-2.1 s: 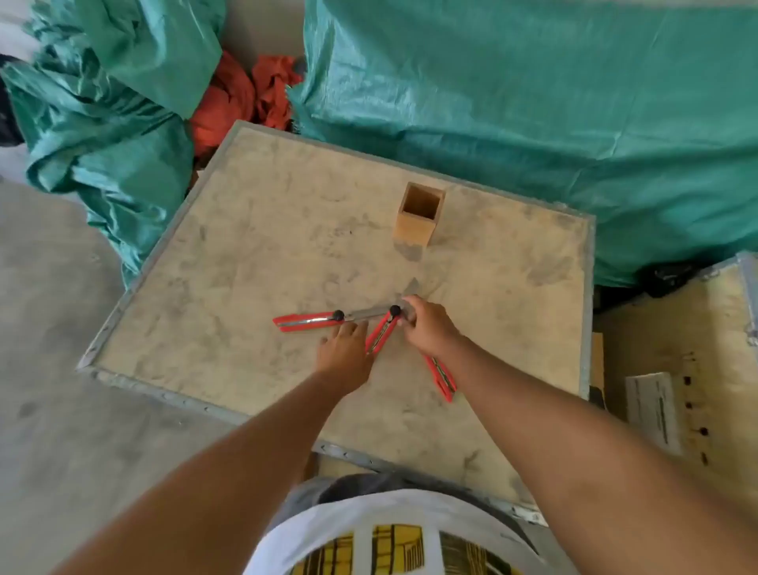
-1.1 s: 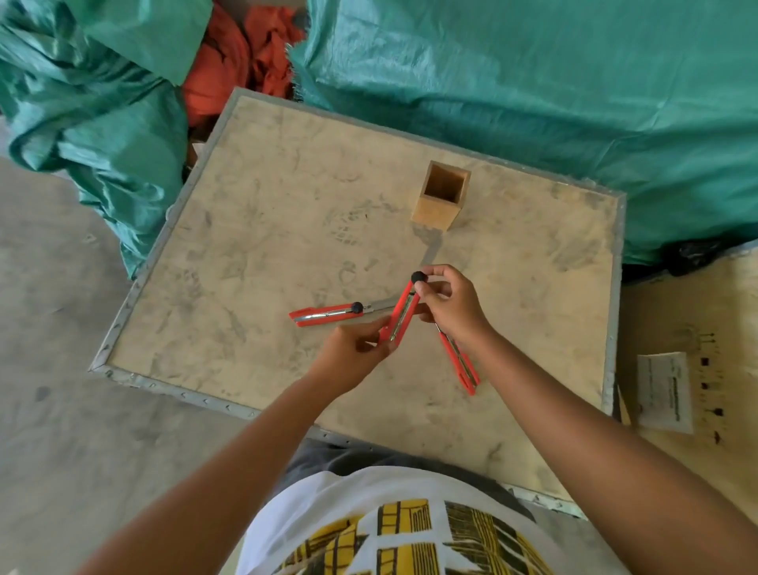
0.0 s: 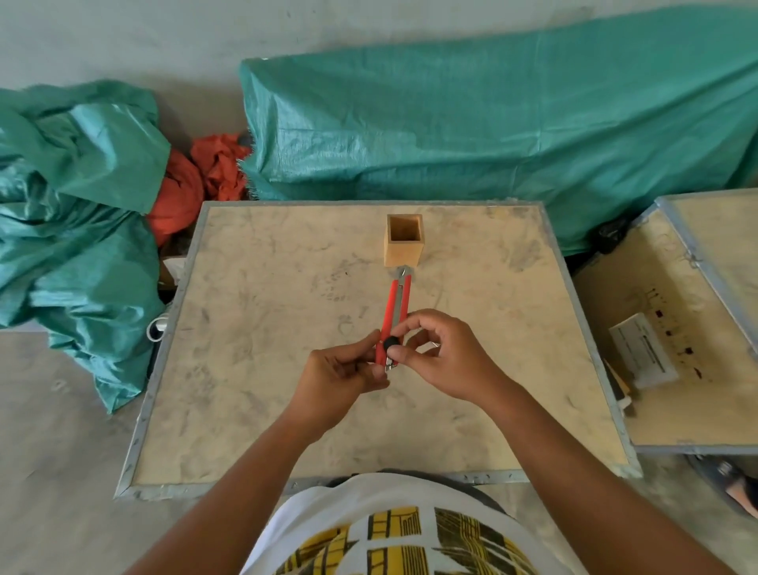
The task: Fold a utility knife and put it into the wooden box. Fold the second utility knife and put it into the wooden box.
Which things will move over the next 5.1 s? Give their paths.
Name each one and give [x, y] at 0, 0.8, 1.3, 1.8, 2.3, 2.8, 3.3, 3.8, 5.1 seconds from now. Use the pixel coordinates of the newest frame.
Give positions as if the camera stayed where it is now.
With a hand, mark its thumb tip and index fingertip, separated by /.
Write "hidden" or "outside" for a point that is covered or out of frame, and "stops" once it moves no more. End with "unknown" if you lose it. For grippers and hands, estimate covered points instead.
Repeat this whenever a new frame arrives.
red utility knife: [396, 315] [441, 291] [435, 226] [418, 208] [413, 222] stops
red utility knife: [347, 362] [347, 362] [347, 362] [347, 362] [347, 362] [347, 362] [345, 363] [344, 356] [455, 286]
left hand: [382, 373]/[381, 335] [434, 350]/[428, 313] [421, 268]/[428, 233] [410, 234]/[398, 208] [408, 243]/[399, 217] [349, 324]/[336, 307] [321, 388]/[325, 362] [326, 389]/[326, 363] [451, 346]/[437, 311]
right hand: [390, 349]/[391, 332] [444, 313]/[449, 309] [442, 231]/[438, 217] [424, 210]/[421, 199] [427, 232]/[422, 215] [381, 336]/[375, 325] [359, 370]/[368, 344] [363, 341]/[363, 330] [455, 316]/[440, 302]

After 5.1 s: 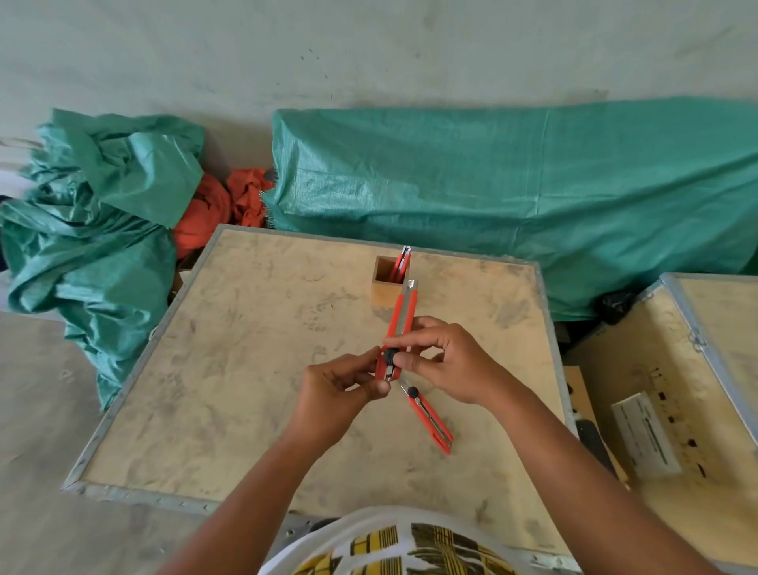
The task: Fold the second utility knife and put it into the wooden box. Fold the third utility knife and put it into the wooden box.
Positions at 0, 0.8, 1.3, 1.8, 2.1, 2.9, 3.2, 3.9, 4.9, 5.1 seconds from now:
red utility knife: [399, 328] [383, 310] [398, 271] [397, 246] [388, 263] stops
red utility knife: [429, 418] [429, 418] [429, 418] [429, 418] [429, 418] [429, 418] [429, 418] [430, 413] [352, 330] [338, 324]
left hand: [386, 387]/[380, 350] [363, 369]/[359, 329] [381, 315]/[380, 282] [387, 284]/[369, 256] [380, 287]/[375, 273] [383, 331]/[377, 318] [421, 423]/[404, 404] [431, 432]/[419, 397] [334, 366]/[342, 339] [320, 360]/[328, 333]
right hand: [395, 358]/[382, 341] [363, 342]/[372, 330] [400, 276]/[401, 254] [400, 247]/[398, 237] [392, 265]/[387, 256] [428, 338]/[422, 329] [428, 378]/[417, 369] [422, 390]/[413, 385] [353, 357]/[351, 342] [337, 359]/[333, 341]

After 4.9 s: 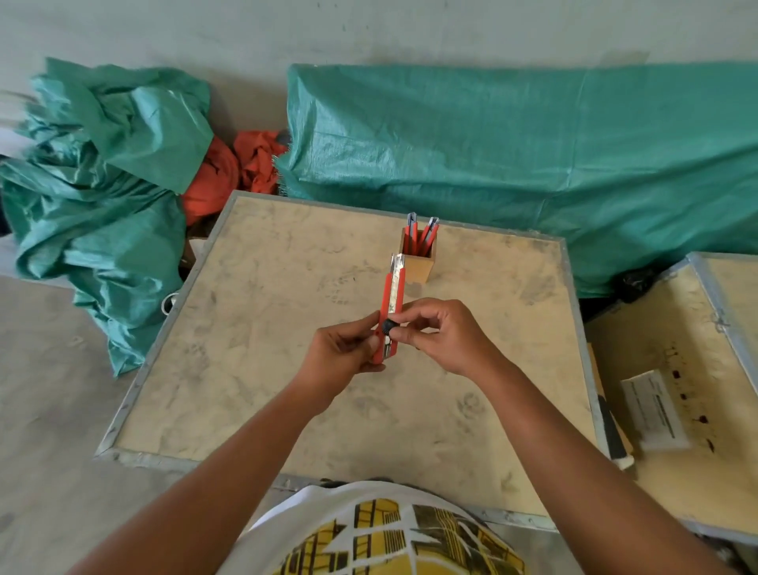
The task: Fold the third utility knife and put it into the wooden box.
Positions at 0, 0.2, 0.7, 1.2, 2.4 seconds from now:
red utility knife: [392, 306] [379, 300] [374, 301] [390, 293] [443, 211]
left hand: [375, 343]/[381, 315] [361, 337]/[368, 309] [350, 336]/[360, 313] [366, 330]/[375, 309] [417, 234]/[420, 220]
right hand: [394, 334]/[391, 318] [379, 336]/[374, 317] [367, 335]/[365, 311] [382, 326]/[382, 310] [445, 225]/[445, 209]

